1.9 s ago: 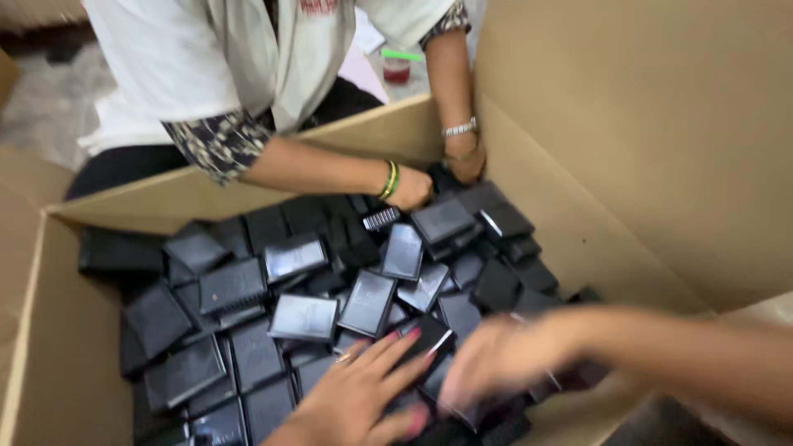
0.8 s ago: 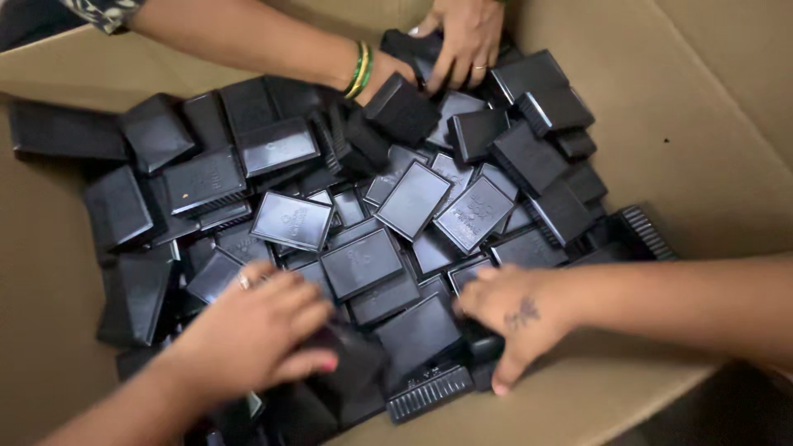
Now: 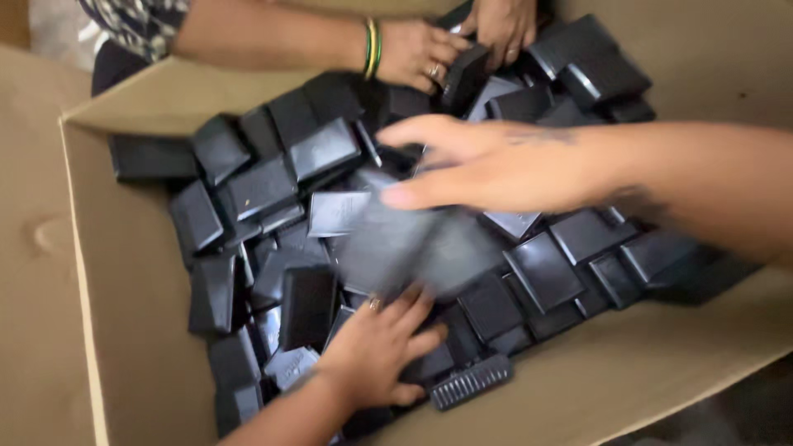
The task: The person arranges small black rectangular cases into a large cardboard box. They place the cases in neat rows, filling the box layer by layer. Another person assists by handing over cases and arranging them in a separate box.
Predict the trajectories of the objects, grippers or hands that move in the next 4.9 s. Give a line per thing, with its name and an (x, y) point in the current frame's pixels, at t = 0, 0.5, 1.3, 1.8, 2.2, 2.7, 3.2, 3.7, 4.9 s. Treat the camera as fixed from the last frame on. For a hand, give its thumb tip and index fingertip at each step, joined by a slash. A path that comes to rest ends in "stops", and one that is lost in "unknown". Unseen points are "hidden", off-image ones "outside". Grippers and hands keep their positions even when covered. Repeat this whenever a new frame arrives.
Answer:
small black rectangular case: (387, 248) (361, 250) stops
left hand: (411, 396)/(437, 324) (334, 292)/(329, 259) (531, 350)/(496, 281) (538, 342)/(508, 259) (633, 319)/(599, 235) (609, 268)/(559, 252) (605, 378)/(624, 269) (404, 379)/(405, 335) (613, 282)/(584, 195)
right hand: (418, 200)/(403, 147) (469, 312)/(388, 277) (553, 325)/(524, 260) (575, 282)/(566, 246) (643, 287)/(583, 234) (732, 305)/(648, 236) (703, 363)/(606, 305) (678, 278)/(569, 252) (614, 214)/(617, 193)

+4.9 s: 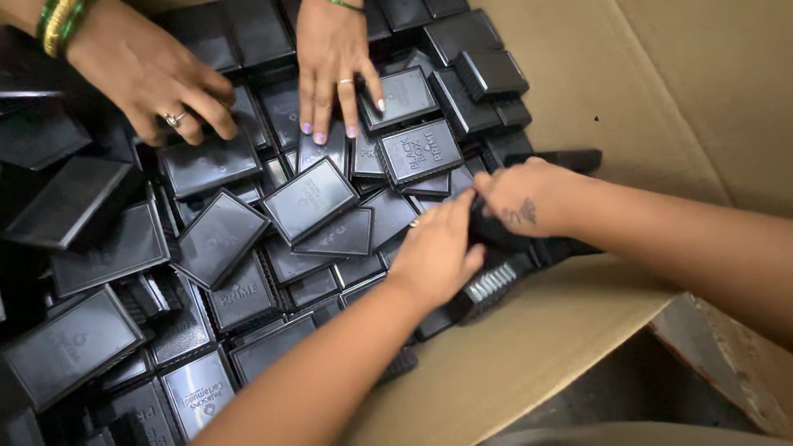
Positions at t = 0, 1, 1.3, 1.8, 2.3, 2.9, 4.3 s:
small black rectangular case: (310, 199) (310, 199) (310, 199) (310, 199) (288, 244) (256, 329) (319, 248)
left hand: (487, 276)/(468, 192) (485, 293)/(479, 231) (524, 321)/(526, 267) (500, 280)/(512, 225) (379, 314)/(365, 224) (260, 385)/(236, 312) (349, 272)/(307, 196)
right hand: (493, 212)/(496, 192) (550, 251)/(519, 237) (530, 181)/(517, 157) (528, 194)/(506, 160) (511, 226)/(491, 203) (451, 322)/(365, 237) (430, 291)/(380, 222)

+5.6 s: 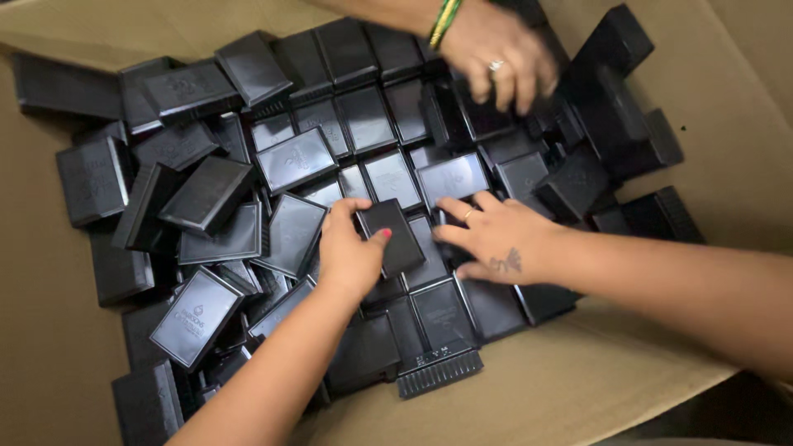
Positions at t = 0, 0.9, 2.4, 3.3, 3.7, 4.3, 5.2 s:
small black rectangular case: (390, 235) (406, 254) (391, 248) (391, 248) hidden hidden hidden
small black rectangular case: hidden (398, 170) (398, 170) (398, 170) (398, 170) (398, 170) (432, 128)
left hand: (385, 232)/(362, 205) (406, 244)/(381, 214) (494, 312)/(504, 218) (492, 277)/(473, 185) (467, 299)/(470, 190) (140, 362)/(164, 294) (196, 335)/(224, 276)
right hand: (466, 277)/(435, 233) (463, 199)/(470, 170) (526, 224)/(522, 192) (592, 128)/(610, 124) (619, 159)/(618, 144) (464, 189)/(405, 145) (441, 166)/(470, 114)

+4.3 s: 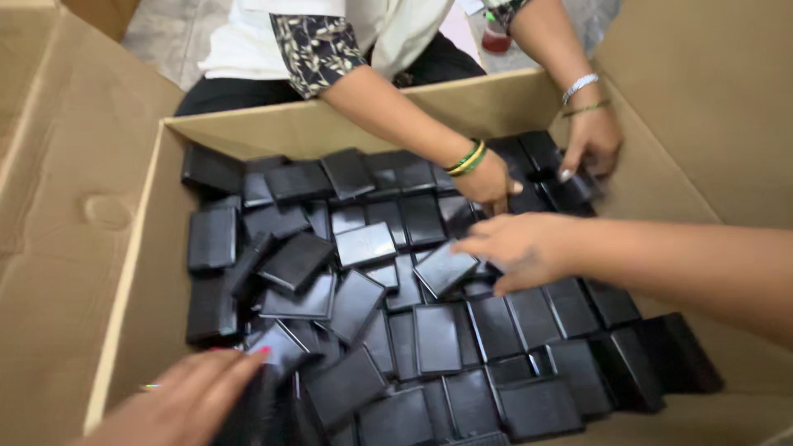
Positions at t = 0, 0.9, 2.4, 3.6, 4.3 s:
small black rectangular case: (446, 269) (472, 236) (507, 236) (496, 255) (467, 247)
small black rectangular case: hidden hidden hidden (526, 223) (550, 240)
left hand: (219, 404)/(257, 345) (259, 389)/(298, 337) (257, 395)/(294, 364) stops
right hand: (507, 292)/(460, 250) (483, 270)/(508, 231) (527, 279)/(543, 230) (535, 240)/(542, 219) (565, 234)/(561, 210)

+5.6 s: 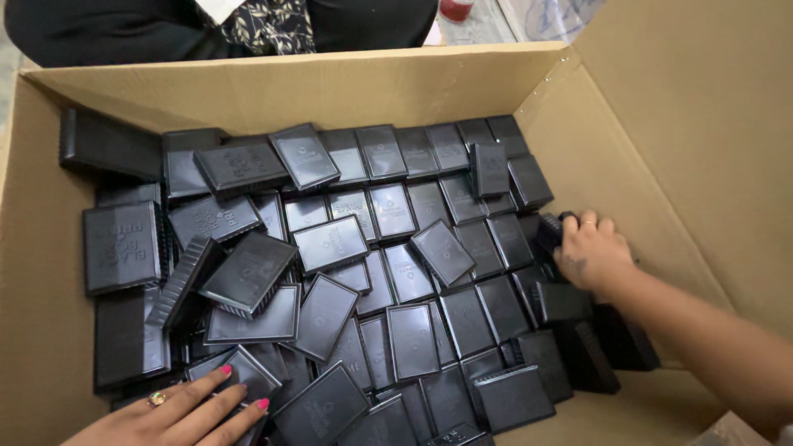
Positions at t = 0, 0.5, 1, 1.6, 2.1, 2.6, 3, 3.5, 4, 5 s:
small black rectangular case: (554, 235) (549, 222) (542, 223) (560, 224) stops
small black rectangular case: hidden hidden hidden (535, 301) (538, 334) (506, 302) (506, 321) (504, 302) (514, 310) (497, 357)
left hand: (206, 419)/(257, 400) (204, 401)/(268, 392) (226, 416)/(269, 389) (533, 351)/(518, 251) (550, 372)/(519, 290) (515, 339)/(482, 262) (516, 364)/(493, 276) (515, 340)/(483, 260) (520, 351)/(487, 269) (462, 421)/(423, 405)
right hand: (553, 249)/(573, 223) (550, 218)/(569, 201) (528, 242)/(540, 210) (559, 277)/(580, 269) (630, 340)/(597, 303) (570, 395)/(537, 339) (605, 358)/(569, 325) (530, 304)/(548, 278) (547, 343)/(554, 319) (491, 349)/(484, 322)

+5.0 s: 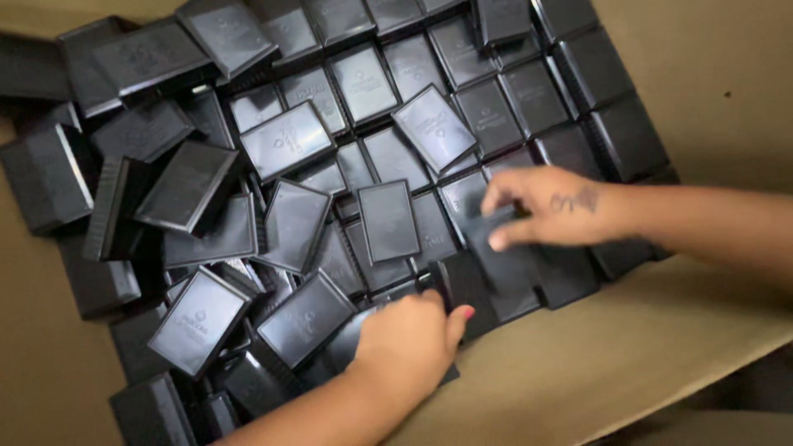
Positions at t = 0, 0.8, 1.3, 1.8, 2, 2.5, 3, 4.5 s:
small black rectangular case: (466, 344) (466, 344) (466, 344) (400, 369) (378, 378) (402, 310) (420, 327) (423, 319)
small black rectangular case: (388, 221) (388, 221) (429, 216) (411, 201) (411, 201) (411, 201) (411, 201) hidden
left hand: (461, 323)/(423, 308) (365, 371)/(382, 309) (426, 351)/(437, 332) (379, 371)/(355, 357) (344, 382)/(335, 327) (252, 405)/(288, 353) (259, 434)/(295, 331) (418, 190)/(372, 142)
right hand: (497, 245)/(492, 216) (433, 327)/(391, 270) (469, 284)/(458, 223) (372, 340)/(347, 307) (384, 349)/(335, 294) (413, 317)/(414, 280) (405, 344)/(405, 323) (414, 168)/(421, 107)

